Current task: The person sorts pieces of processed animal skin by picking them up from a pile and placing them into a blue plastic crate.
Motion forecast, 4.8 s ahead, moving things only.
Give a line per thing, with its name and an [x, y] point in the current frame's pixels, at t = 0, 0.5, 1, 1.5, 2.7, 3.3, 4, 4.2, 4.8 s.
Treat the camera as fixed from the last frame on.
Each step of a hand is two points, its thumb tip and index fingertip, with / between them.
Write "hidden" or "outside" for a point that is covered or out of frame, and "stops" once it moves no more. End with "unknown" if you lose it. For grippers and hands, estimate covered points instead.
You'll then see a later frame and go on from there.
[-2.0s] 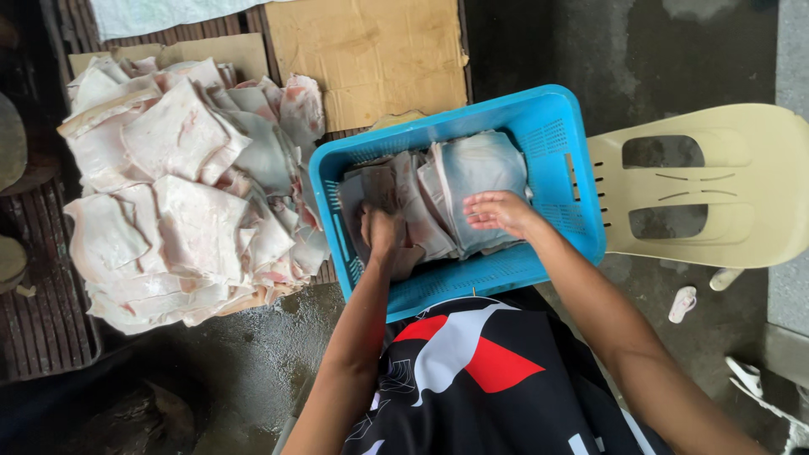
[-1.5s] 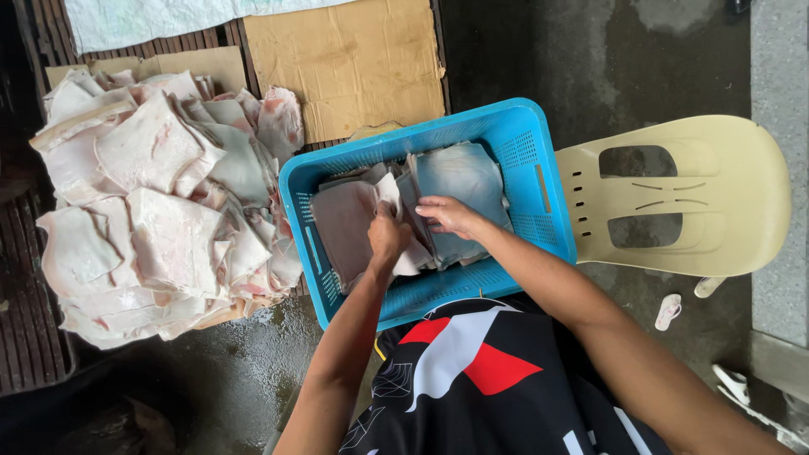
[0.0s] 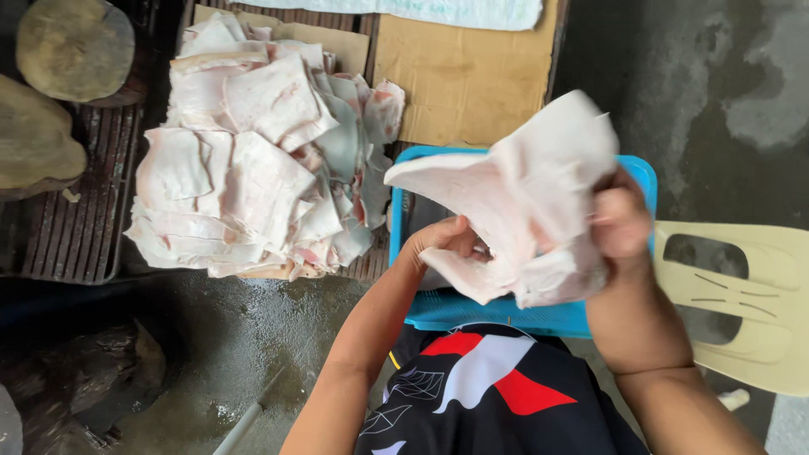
floppy pale pink skin bundle: [518, 209] [349, 134] [236, 92] [236, 99] stops
white and pink rectangular skin bundle: [435, 230] [435, 230] [435, 230] [435, 230] [446, 228] [495, 227] [538, 192] [450, 171] [311, 193]
left hand: [455, 214]/[501, 214] [306, 148]/[303, 136] [191, 107]/[160, 100] [194, 108]/[175, 103] [435, 215]/[419, 198] [490, 208]/[481, 208] [492, 198]/[494, 167] [389, 177]/[390, 151] [268, 196]/[265, 166]
right hand: [589, 205]/[556, 159] [391, 93]/[385, 74] [275, 48]/[291, 8] [315, 98]/[320, 72] [448, 219]/[457, 212] [527, 237]/[515, 231] [606, 190]/[586, 167] [512, 156]/[490, 153] [336, 179]/[335, 171]

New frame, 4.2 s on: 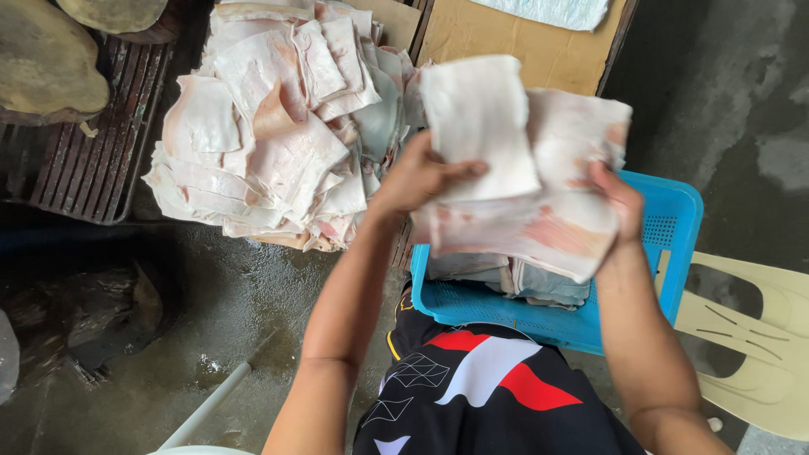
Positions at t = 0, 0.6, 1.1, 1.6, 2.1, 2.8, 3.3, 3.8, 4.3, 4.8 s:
white and pink rectangular skin bundle: [518, 171] [354, 171] [387, 207] stops
smooth square skin stack: [567, 240] [567, 240] [567, 240] [567, 240] [571, 239] [565, 246] [612, 257] [557, 166] [358, 87] [420, 94]
left hand: [478, 172]/[478, 145] [329, 172]/[324, 140] [330, 147]/[311, 134] [557, 238]/[540, 224] [597, 253]/[582, 237] [583, 239]/[550, 227] [638, 259]/[641, 226] [517, 177]/[529, 151] [303, 97]/[310, 23] [407, 133]/[416, 124]
right hand: [599, 166]/[571, 159] [398, 163]/[395, 154] [385, 166]/[402, 143] [622, 226]/[613, 219] [604, 249]/[601, 244] [603, 239]/[598, 235] [675, 235]/[634, 230] [636, 189]/[625, 158] [427, 75]/[426, 54] [521, 138]/[506, 138]

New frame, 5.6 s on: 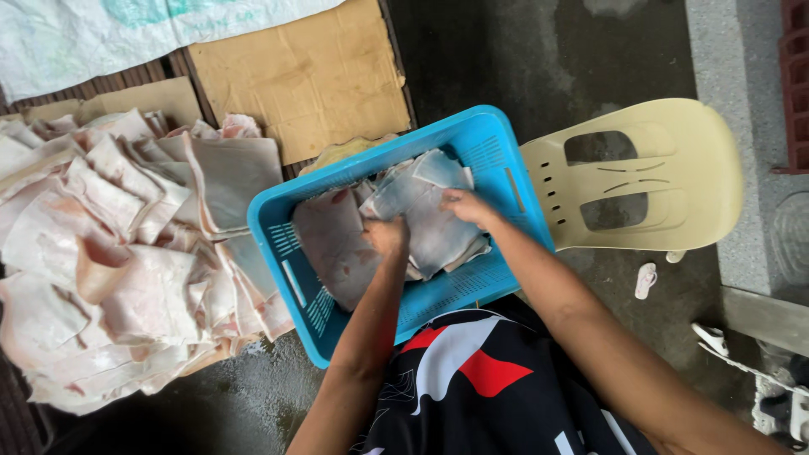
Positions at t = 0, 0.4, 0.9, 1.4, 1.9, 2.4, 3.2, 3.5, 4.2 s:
skin stack with red corner patch: [426, 212] [445, 211] [452, 218] [480, 209] [449, 197] [251, 221] [211, 260] stops
ragged red-stained skin bundle: hidden hidden hidden hidden hidden hidden [391, 213] [391, 213] [437, 203]
left hand: [399, 217]/[364, 219] [427, 208]/[391, 198] [424, 218]/[421, 213] [492, 214]/[484, 198] [408, 219]/[405, 204] [128, 270]/[125, 231] [132, 246]/[132, 236] [356, 222]/[357, 212] [420, 174]/[398, 180]
right hand: [441, 205]/[442, 193] [445, 206]/[442, 198] [444, 193]/[444, 184] [473, 165]/[453, 169] [505, 172]/[475, 157] [290, 195]/[284, 165] [260, 225]/[252, 219] [419, 183]/[413, 177] [459, 205]/[461, 197]

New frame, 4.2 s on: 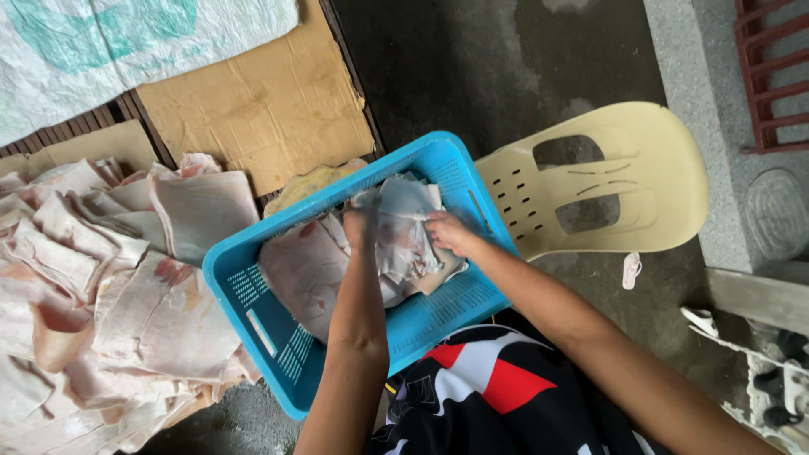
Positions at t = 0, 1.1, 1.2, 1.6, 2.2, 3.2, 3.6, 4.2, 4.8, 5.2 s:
ragged red-stained skin bundle: [402, 227] [385, 233] [369, 241] [140, 319] [68, 360] [84, 351] stops
left hand: [380, 201]/[360, 208] [346, 259]/[334, 231] [316, 272]/[307, 244] [33, 389]/[47, 384] [15, 421]/outside [285, 226]/[288, 219] [287, 254]/[286, 237] [299, 303]/[292, 292] [302, 309]/[288, 296] [297, 302]/[269, 293]
right hand: [425, 225]/[427, 215] [412, 229]/[397, 209] [390, 240]/[378, 213] [147, 320]/[144, 295] [81, 336]/[78, 304] [319, 213]/[313, 207] [325, 247]/[333, 246] [332, 283]/[331, 267] [316, 288]/[315, 257] [306, 289]/[310, 265]

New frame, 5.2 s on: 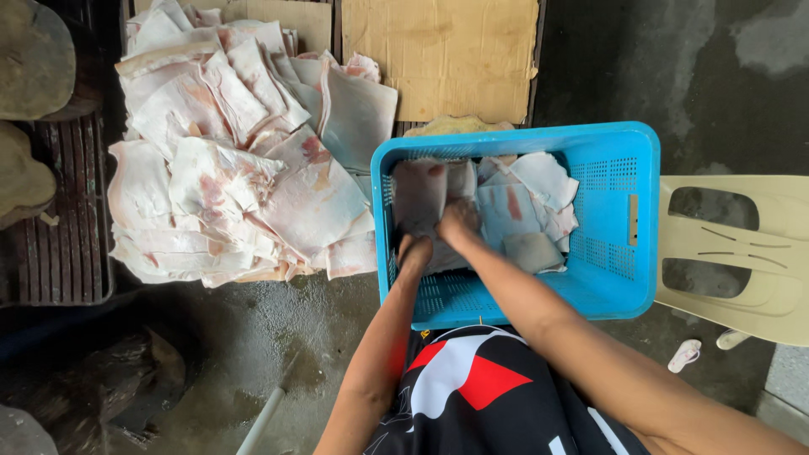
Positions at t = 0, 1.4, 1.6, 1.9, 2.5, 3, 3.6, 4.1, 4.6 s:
pink streaked skin stack: [427, 209] [429, 210] [431, 211] [456, 227] [462, 185] [267, 100] [397, 79] stops
left hand: [422, 233]/[399, 215] [424, 236]/[411, 223] [420, 236]/[404, 224] [427, 224]/[398, 211] [396, 185]/[402, 182] [206, 130]/[206, 110] [255, 127]/[242, 104] [463, 221]/[477, 207] [473, 214]/[468, 209]
right hand: [433, 226]/[446, 207] [446, 221]/[455, 213] [450, 225]/[458, 222] [483, 236]/[473, 232] [506, 185]/[493, 166] [315, 135]/[325, 83] [329, 153]/[330, 126] [521, 217]/[514, 213] [471, 244]/[470, 238]

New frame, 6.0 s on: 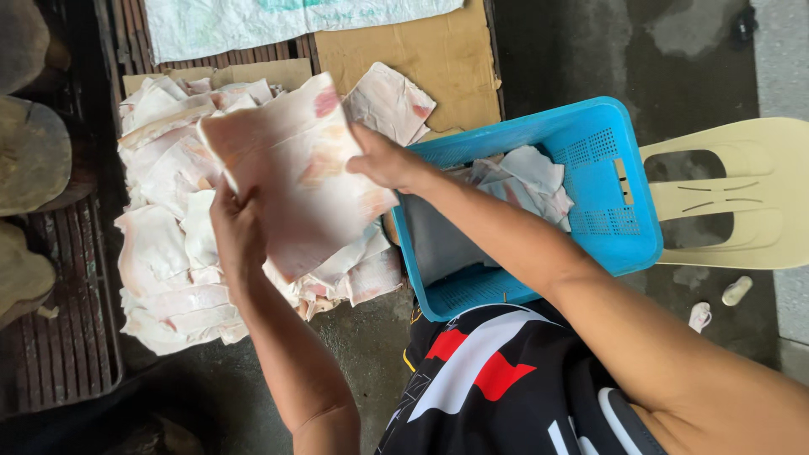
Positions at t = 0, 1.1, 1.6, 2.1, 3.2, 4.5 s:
square skin sheet with red spot: [301, 174] [354, 153] stops
skin bundle with red stripe marks: [520, 209] [520, 209] [522, 205] [529, 199] [449, 188] [221, 219]
left hand: [260, 191]/[256, 159] [480, 140]/[482, 132] [507, 204]/[487, 212] [527, 190]/[505, 175] [425, 198]/[414, 156] [231, 254]/[207, 267]
right hand: [351, 168]/[332, 128] [511, 152]/[503, 146] [531, 187]/[525, 178] [534, 192]/[527, 192] [491, 170]/[449, 176] [240, 192]/[235, 161]

